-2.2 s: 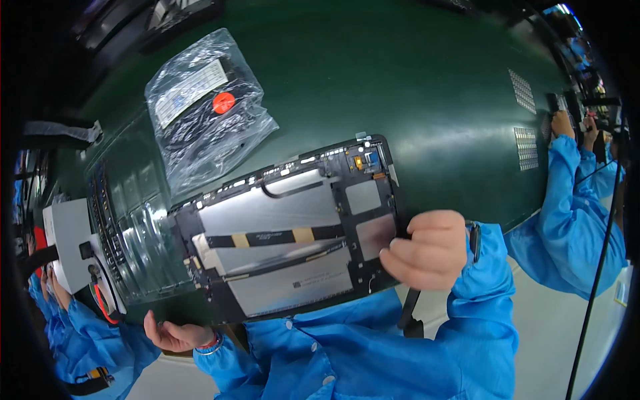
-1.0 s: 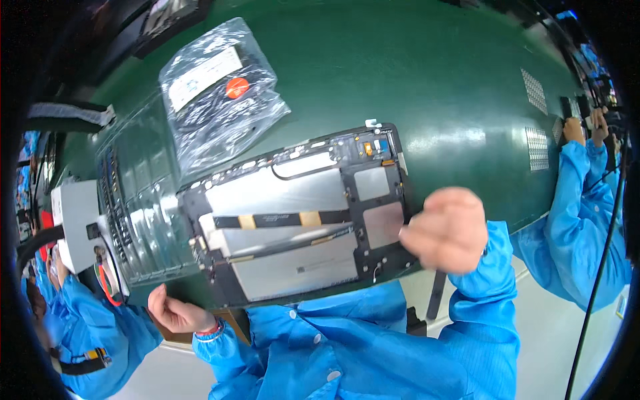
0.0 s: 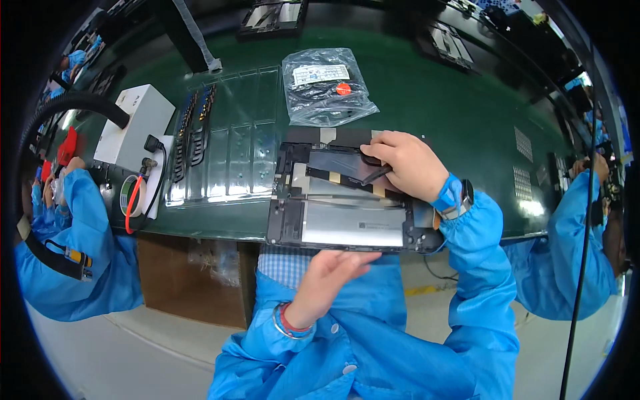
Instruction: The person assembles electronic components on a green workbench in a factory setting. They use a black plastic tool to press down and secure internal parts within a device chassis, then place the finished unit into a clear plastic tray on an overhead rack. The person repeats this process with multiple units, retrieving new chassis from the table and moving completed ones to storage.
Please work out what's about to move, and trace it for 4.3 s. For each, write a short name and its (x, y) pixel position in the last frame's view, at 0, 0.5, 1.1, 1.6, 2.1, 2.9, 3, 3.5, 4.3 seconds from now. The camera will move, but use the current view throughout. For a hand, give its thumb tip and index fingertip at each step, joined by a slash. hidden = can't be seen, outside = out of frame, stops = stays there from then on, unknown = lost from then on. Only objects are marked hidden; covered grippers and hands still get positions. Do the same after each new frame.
open tablet chassis with screen: (348, 195) (487, 188) (427, 192) (370, 178) (360, 179) (489, 72) (496, 69) (460, 51) outside
black foam pad: (320, 136) (320, 136) (320, 136) (320, 136) (320, 136) (484, 87) (490, 84) (455, 63) hidden
black tweezers: (376, 174) hidden hidden (395, 150) (446, 162) (496, 102) (499, 98) (510, 84) (419, 92)
left hand: (356, 252)/(366, 238) (435, 260)/(465, 214) (397, 264)/(438, 239) (405, 216)/(408, 204) (283, 241)/(283, 221) (424, 175)/(441, 168) (422, 184)/(437, 180) (421, 189)/(434, 183) (417, 173)/(431, 170)
right hand: (382, 167)/(368, 152) (435, 133)/(446, 91) (437, 126)/(443, 92) (404, 154)/(382, 123) (437, 167)/(436, 141) (530, 103)/(530, 113) (533, 94)/(533, 105) (497, 71)/(496, 85) (410, 91)/(411, 90)

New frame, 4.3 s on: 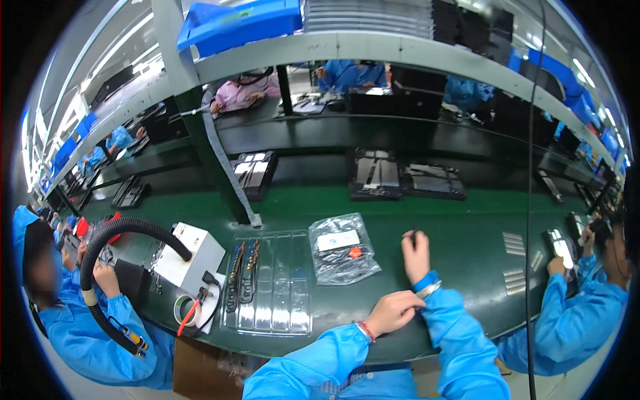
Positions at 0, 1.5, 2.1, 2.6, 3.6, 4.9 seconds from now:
black tweezers: (413, 239) hidden outside outside outside (616, 137)
left hand: (412, 308)/(422, 304) outside outside outside outside unknown
right hand: (406, 240)/(408, 238) outside outside outside outside (605, 114)/(583, 106)

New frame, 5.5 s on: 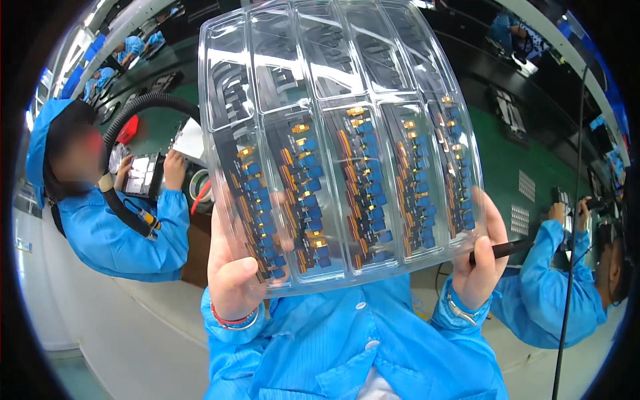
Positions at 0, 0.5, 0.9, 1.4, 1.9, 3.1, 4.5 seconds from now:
black tweezers: (503, 250) (489, 253) (530, 212) hidden hidden hidden (384, 162)
clear plastic tray full of flex cables: (340, 150) (337, 147) (350, 72) hidden hidden hidden hidden
left hand: (249, 264)/(236, 174) (252, 244)/(243, 177) (221, 201)/(233, 122) unknown
right hand: (482, 233)/(479, 187) (464, 235)/(465, 195) (520, 194)/(501, 144) unknown

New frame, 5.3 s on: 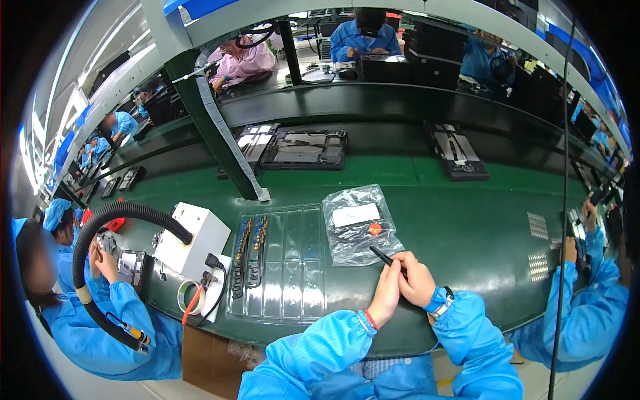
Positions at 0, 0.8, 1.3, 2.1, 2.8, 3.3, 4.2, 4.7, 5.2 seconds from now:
left hand: (393, 261)/(406, 256) (390, 258)/(406, 248) (393, 257)/(407, 248) (393, 258)/(403, 248) (390, 258)/(399, 246) (392, 258)/(399, 244) (392, 256)/(401, 244) (394, 255)/(404, 243) (400, 253)/(410, 240)

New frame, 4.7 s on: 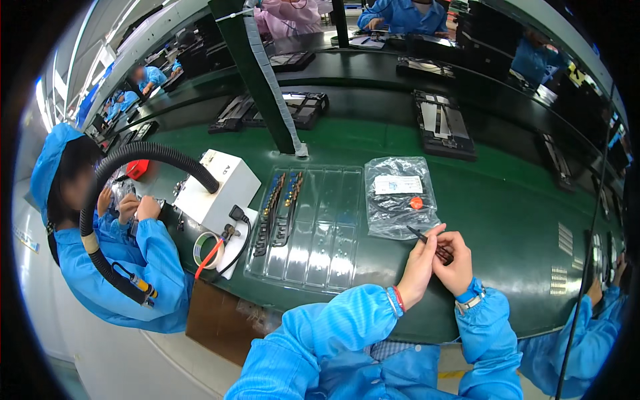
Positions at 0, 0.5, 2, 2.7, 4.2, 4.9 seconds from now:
black tweezers: (425, 239) (428, 234) hidden hidden (399, 347) (374, 182)
open tablet chassis with screen: (443, 124) (443, 124) (414, 116) (410, 101) (436, 284) (425, 286)
black foam pad: (449, 154) (449, 154) (416, 144) (403, 118) (387, 287) (381, 288)
left hand: (430, 236)/(441, 225) (437, 234)/(448, 223) (331, 304)/(334, 288) (328, 317)/(341, 306) (330, 317)/(333, 304) (301, 289)/(299, 269)
right hand: (434, 248)/(434, 240) (437, 248)/(439, 239) (439, 154)/(439, 131) (446, 114)/(418, 118) (396, 334)/(399, 316) (346, 189)/(343, 177)

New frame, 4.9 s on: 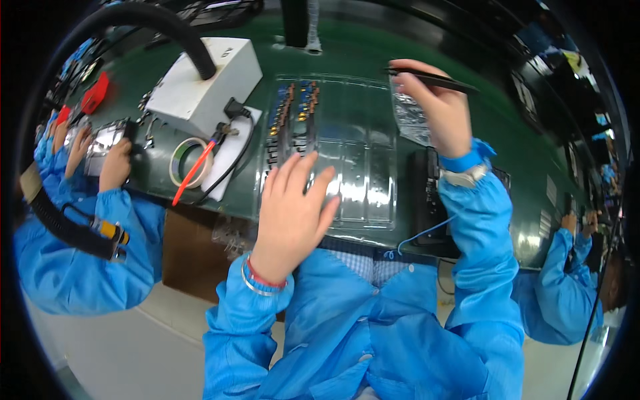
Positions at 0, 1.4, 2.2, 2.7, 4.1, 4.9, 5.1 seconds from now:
black tweezers: (432, 79) (451, 134) (442, 137) (438, 136) (174, 258) (156, 249) (168, 239)
left hand: (329, 197)/(328, 170) (402, 151)/(418, 141) (407, 151)/(415, 142) (406, 151)/(413, 142) (170, 264)/(166, 254) (163, 259)/(149, 243) (163, 254)/(148, 235)
right hand: (399, 79)/(393, 68) (440, 135)/(439, 124) (426, 138)/(424, 127) (422, 138)/(420, 126) (156, 264)/(155, 265) (144, 254)/(143, 255) (149, 249)/(147, 248)

